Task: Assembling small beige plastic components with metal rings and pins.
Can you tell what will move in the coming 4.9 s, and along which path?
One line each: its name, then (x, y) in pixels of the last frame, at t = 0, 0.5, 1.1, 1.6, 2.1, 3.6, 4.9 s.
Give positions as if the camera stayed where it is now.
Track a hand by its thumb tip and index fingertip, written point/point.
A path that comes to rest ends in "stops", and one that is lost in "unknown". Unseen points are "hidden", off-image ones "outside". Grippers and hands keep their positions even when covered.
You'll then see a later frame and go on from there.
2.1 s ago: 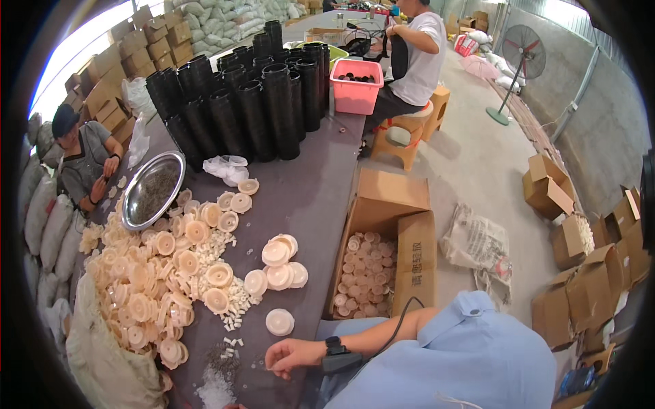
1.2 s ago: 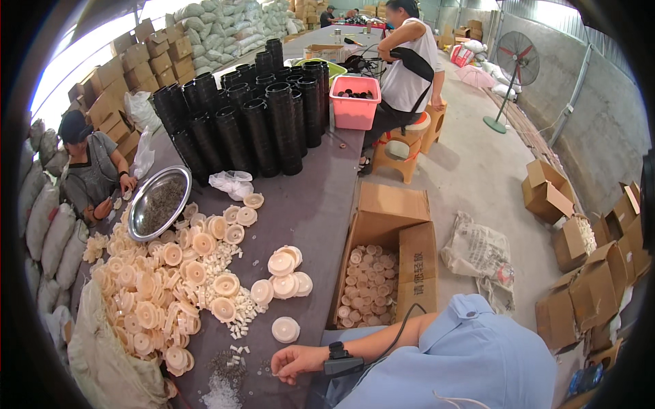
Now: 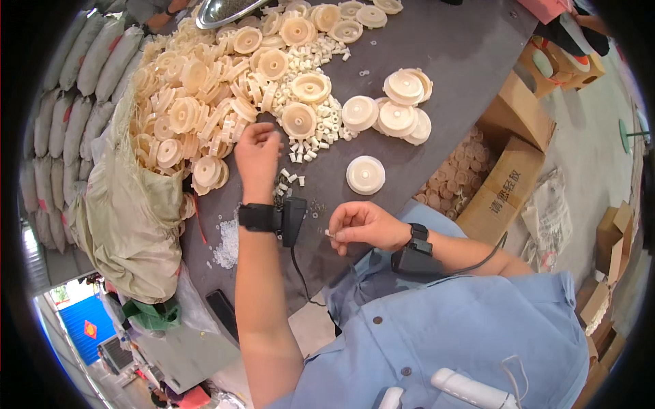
round beige plastic cap: (208, 170) (208, 170) (211, 179) (302, 239) (309, 244) (327, 281) (337, 285)
small white plastic pin: (329, 233) (327, 233) (333, 230) (315, 243) (317, 251) hidden hidden
left hand: (275, 133)/(272, 127) (275, 133)/(271, 138) (221, 184)/(204, 166) (302, 253)/(290, 235) (308, 260)/(293, 240) (309, 273)/(307, 269) (327, 293)/(322, 283)
right hand: (338, 237)/(333, 233) (336, 235)/(331, 233) (342, 232)/(337, 229) (324, 243)/(317, 238) (326, 254)/(318, 244) (339, 275)/(326, 269) (343, 279)/(333, 275)

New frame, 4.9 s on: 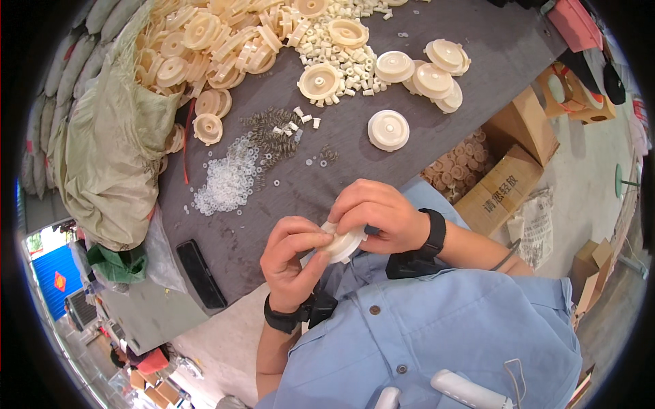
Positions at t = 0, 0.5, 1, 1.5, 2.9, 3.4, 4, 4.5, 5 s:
round beige plastic cap: (343, 243) (455, 57) (448, 53) stops
round beige plastic cap: (208, 128) (208, 127) (275, 182) (296, 205) (296, 205) (296, 205) (296, 205) (296, 206) (301, 207)
small white plastic pin: (316, 123) (316, 123) (319, 122) (318, 153) (324, 193) (319, 199) (311, 219) (312, 206) (308, 216)
small metal spring: hidden hidden hidden hidden (257, 193) (271, 201) (303, 216) stops
left hand: (328, 252)/(327, 238) (220, 140)/(208, 132) (283, 213)/(278, 200) (244, 217)/(239, 214) (258, 200)/(253, 192) (265, 205)/(255, 198) (298, 216)/(292, 209) (293, 215)/(279, 205) (299, 214)/(287, 210)
right hand: (348, 238)/(342, 229) (457, 60)/(460, 43) (337, 136)/(328, 125) (322, 157)/(323, 147) (330, 193)/(325, 192) (329, 198)/(317, 193) (321, 216)/(307, 213) (319, 210)/(308, 205) (316, 217)/(308, 212)

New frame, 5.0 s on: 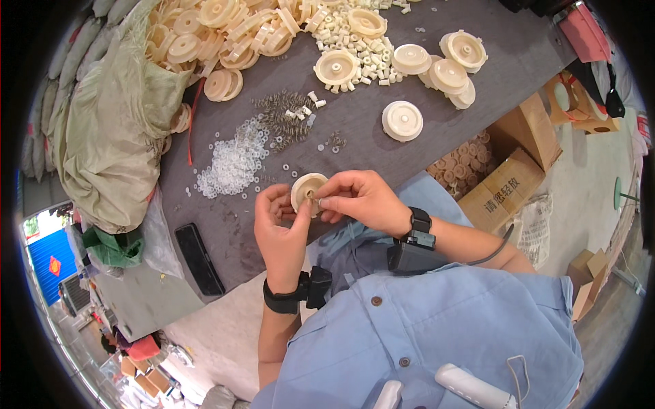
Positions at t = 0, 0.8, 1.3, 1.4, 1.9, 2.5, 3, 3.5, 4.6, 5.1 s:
round beige plastic cap: (309, 193) (326, 213) (315, 195) (313, 192) (315, 193) (326, 204) (312, 196) (314, 192) (320, 200) (364, 156)
small white plastic pin: (316, 202) (327, 215) (324, 201) (323, 201) (323, 202) (327, 205) hidden hidden hidden hidden
left hand: (306, 200)/(294, 196) (323, 220)/(309, 197) (318, 213)/(296, 182) (317, 212)/(294, 182) (314, 212)/(293, 185) (320, 224)/(306, 195) (310, 213)/(293, 187) (312, 211)/(292, 187) (307, 215)/(292, 189) (254, 203)/(251, 200)
right hand: (324, 203)/(315, 198) (329, 218)/(323, 198) (332, 200)/(319, 172) (333, 210)/(318, 200) (331, 202)/(324, 196) (330, 211)/(320, 189) (333, 213)/(320, 199) (331, 211)/(323, 201) (319, 206)/(311, 185) (371, 152)/(352, 153)

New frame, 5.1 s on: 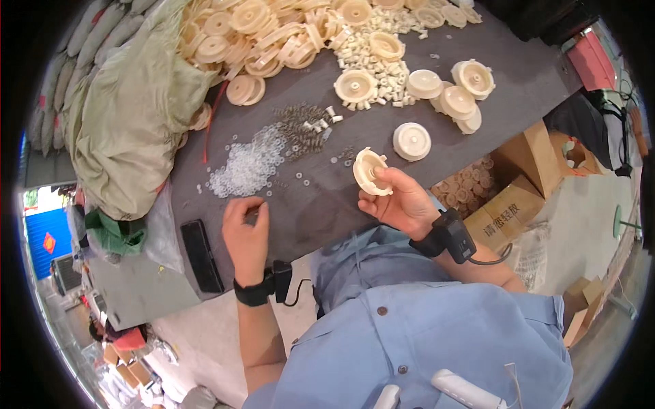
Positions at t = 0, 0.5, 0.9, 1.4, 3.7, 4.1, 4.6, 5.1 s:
round beige plastic cap: (372, 172) (337, 236) (332, 246) (366, 216) (326, 225) (324, 217) (322, 220) (441, 125)
left hand: (262, 207)/(259, 204) (309, 220)/(306, 212) (317, 234)/(319, 226) (338, 224)/(345, 216) (336, 234)/(329, 229) (339, 225)/(327, 217) (334, 226)/(323, 220) (335, 231)/(332, 215)
right hand: (378, 168)/(360, 168) (350, 232)/(337, 221) (350, 236)/(334, 230) (364, 224)/(357, 213) (344, 237)/(336, 215) (341, 224)/(331, 208) (342, 227)/(328, 213) (459, 114)/(450, 104)

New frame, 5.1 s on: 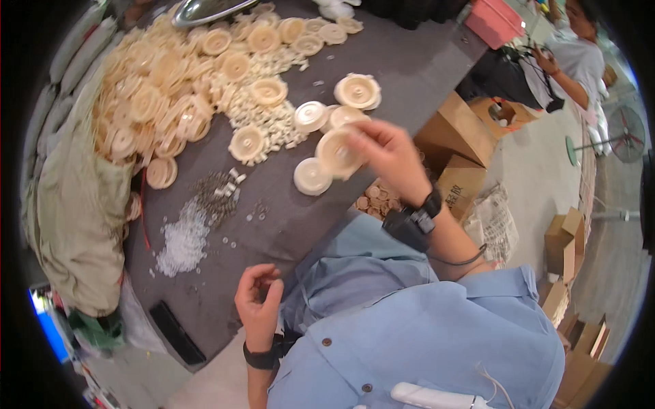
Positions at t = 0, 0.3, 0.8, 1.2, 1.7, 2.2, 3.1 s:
small white plastic pin: (241, 178) (241, 178) (244, 198) (247, 217) (261, 251) (259, 251) (251, 270)
left hand: (275, 281)/(267, 267) (285, 275)/(281, 269) (277, 260)/(273, 253) (230, 265)/(228, 263) (197, 282)/(192, 278) (210, 265)/(203, 258) (252, 276)/(247, 266)
right hand: (348, 139)/(340, 130) (350, 122)/(354, 97) (249, 183)/(251, 176) (256, 216)/(254, 214) (268, 249)/(265, 248) (268, 247)/(266, 247) (259, 265)/(254, 265)

